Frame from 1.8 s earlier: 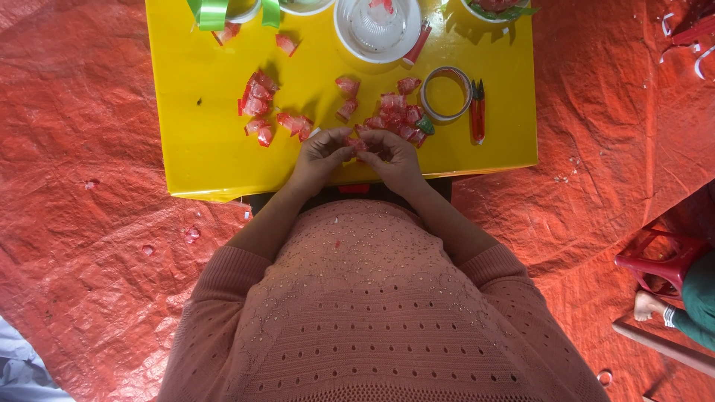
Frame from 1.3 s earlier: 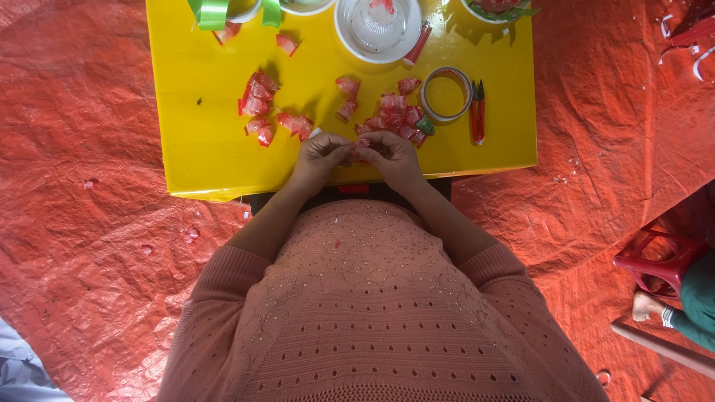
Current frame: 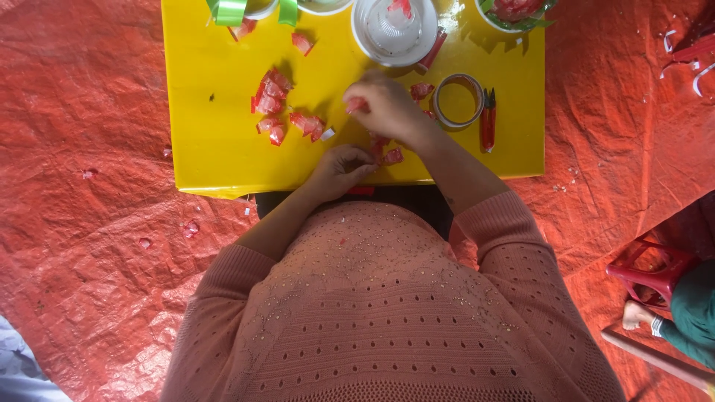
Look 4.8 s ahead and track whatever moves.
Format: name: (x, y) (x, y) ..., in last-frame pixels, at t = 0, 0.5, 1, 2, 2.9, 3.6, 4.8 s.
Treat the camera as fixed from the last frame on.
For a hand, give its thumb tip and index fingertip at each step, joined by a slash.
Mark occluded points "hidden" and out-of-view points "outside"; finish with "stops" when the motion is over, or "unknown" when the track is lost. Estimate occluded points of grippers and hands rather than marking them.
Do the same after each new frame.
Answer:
red ribbon petal stack: (356, 106) (407, 102) hidden hidden hidden hidden hidden
small bunch of red ribbon petals: (308, 124) (308, 124) (312, 128) (347, 137) (361, 145) (361, 147) (366, 149)
left hand: (370, 169)/(371, 168) (368, 167)/(373, 162) (310, 145)/(321, 131) (335, 128)/(350, 122) (354, 162)/(360, 138) (357, 159)/(364, 147) (360, 162)/(365, 149)
right hand: (353, 109)/(352, 106) (405, 104)/(404, 86) (416, 96)/(419, 80) (368, 158)/(365, 154) (371, 147)/(370, 140) (369, 148)/(367, 145) (364, 153)/(368, 151)

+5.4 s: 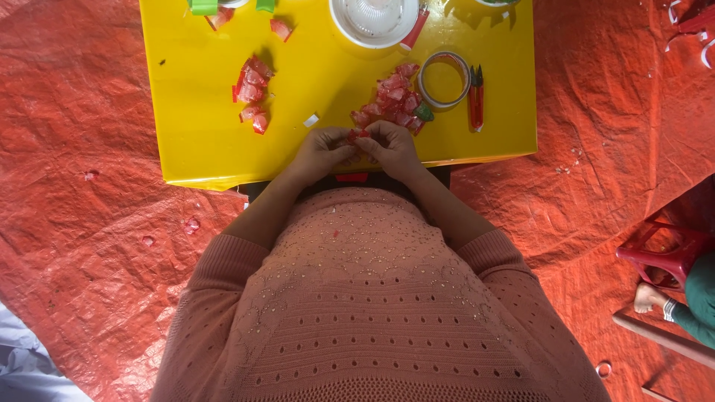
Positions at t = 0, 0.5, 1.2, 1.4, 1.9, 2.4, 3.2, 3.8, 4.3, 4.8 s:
small bunch of red ribbon petals: (359, 135) (358, 137) (359, 140) (360, 139) (359, 135) (358, 135) (361, 134) (374, 129) stops
left hand: (354, 150)/(359, 138) (354, 152)/(358, 141) (354, 153)/(360, 143) (352, 152)/(357, 138) (356, 145)/(359, 135) (357, 144)/(359, 139) (359, 133)/(351, 132) (362, 127)/(367, 128) (357, 145)/(363, 116) (354, 130)/(354, 112)
right hand: (361, 138)/(363, 139) (362, 139)/(365, 141) (366, 141)/(369, 141) (366, 138)/(368, 139) (365, 135)/(366, 138) (366, 137)/(366, 141) (374, 134)/(370, 131) (375, 137)/(373, 128) (379, 130)/(375, 125) (370, 139)/(374, 140)

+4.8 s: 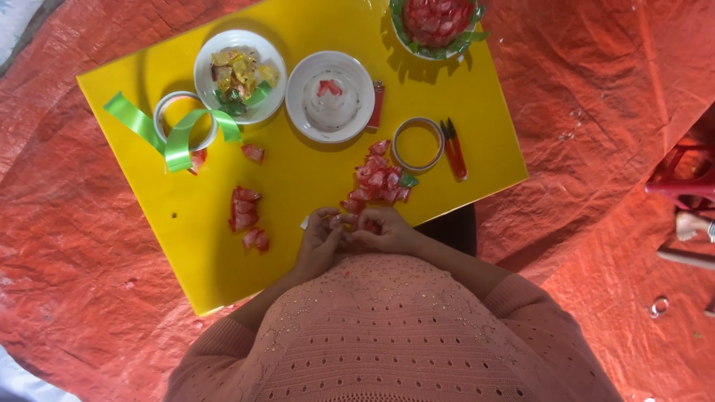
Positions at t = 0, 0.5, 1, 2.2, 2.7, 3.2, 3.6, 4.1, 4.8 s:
small bunch of red ribbon petals: (360, 223) hidden hidden hidden (377, 227) (385, 211) (406, 172) (410, 162) hidden
large bunch of red ribbon petals: (244, 209) (244, 209) (244, 209) (244, 209) (244, 209) (244, 209) (244, 209) (244, 209) (284, 193)
left hand: (340, 227)/(336, 209) (342, 237)/(343, 226) (342, 250)/(345, 238) (361, 235)/(364, 229) (373, 235)/(368, 227) (366, 229)/(369, 218) (371, 230)/(371, 225) (316, 229)/(281, 213) (293, 214)/(283, 202)
right hand: (356, 238)/(360, 235) (371, 246)/(364, 243) (375, 259)/(368, 256) (383, 230)/(376, 220) (370, 243)/(362, 224) (374, 221)/(374, 217) (390, 172)/(391, 160) (402, 163)/(404, 150) (401, 179)/(406, 151)

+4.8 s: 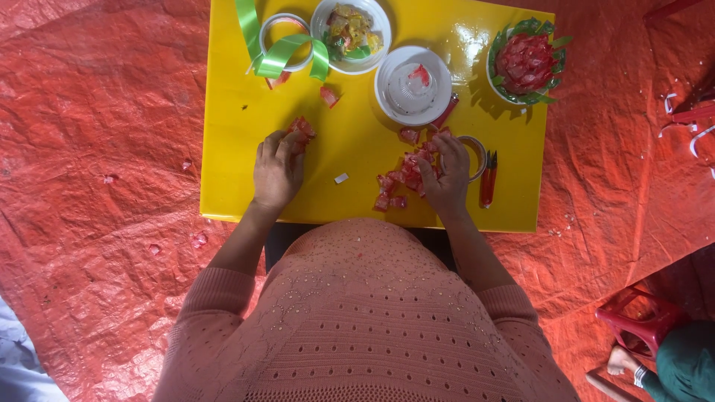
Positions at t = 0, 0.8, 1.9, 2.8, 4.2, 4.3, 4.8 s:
large bunch of red ribbon petals: (299, 133) (310, 134) (387, 169) (384, 175) stops
left hand: (301, 153)/(300, 135) (311, 144)/(303, 109) (380, 165)/(368, 165) (377, 186)/(377, 172) (388, 194)/(383, 180) stops
right hand: (418, 159)/(433, 137) (376, 208)/(373, 202) (378, 192)/(391, 164) (392, 178)/(389, 170) (394, 177)/(394, 171) (394, 177)/(393, 170) (390, 183)/(391, 168)

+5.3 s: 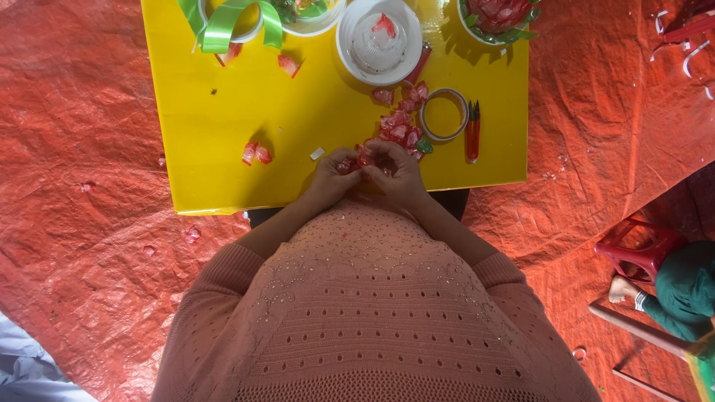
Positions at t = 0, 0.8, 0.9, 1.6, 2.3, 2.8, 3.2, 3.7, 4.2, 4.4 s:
left hand: (369, 172)/(365, 162) (370, 172)/(360, 153) (368, 173)/(356, 152) (365, 175)/(360, 159) (364, 172)/(360, 155) (359, 165)/(360, 154) (354, 163)/(359, 156) (353, 161)/(360, 157) (346, 149)/(351, 157) (347, 149)/(353, 158)

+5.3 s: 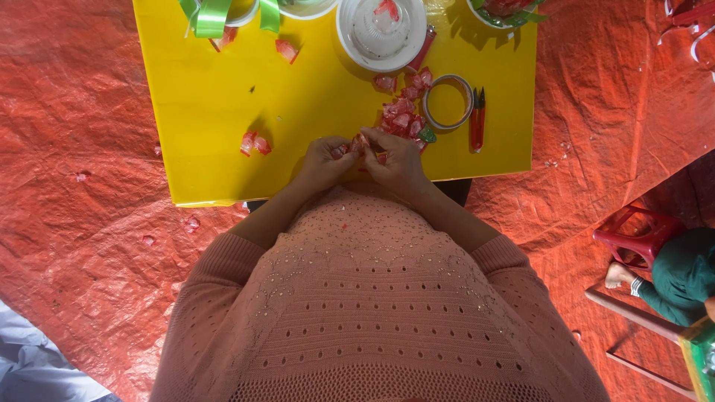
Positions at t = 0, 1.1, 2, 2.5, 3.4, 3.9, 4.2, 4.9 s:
large bunch of red ribbon petals: (351, 147) (353, 150) (351, 145) (330, 137) (330, 139) (337, 141) stops
left hand: (355, 156)/(359, 151) (358, 146)/(359, 138) (345, 136)/(351, 135) (341, 131)/(345, 127) (351, 136)/(346, 129) (352, 139)/(345, 133) (340, 130)/(340, 131) (344, 148)/(341, 127)
right hand: (367, 149)/(360, 130) (367, 139)/(366, 134) (359, 158)/(361, 121) (369, 149)/(362, 130) (380, 147)/(384, 111) (399, 131)/(396, 113) (403, 120)/(393, 111) (392, 134)/(395, 117)

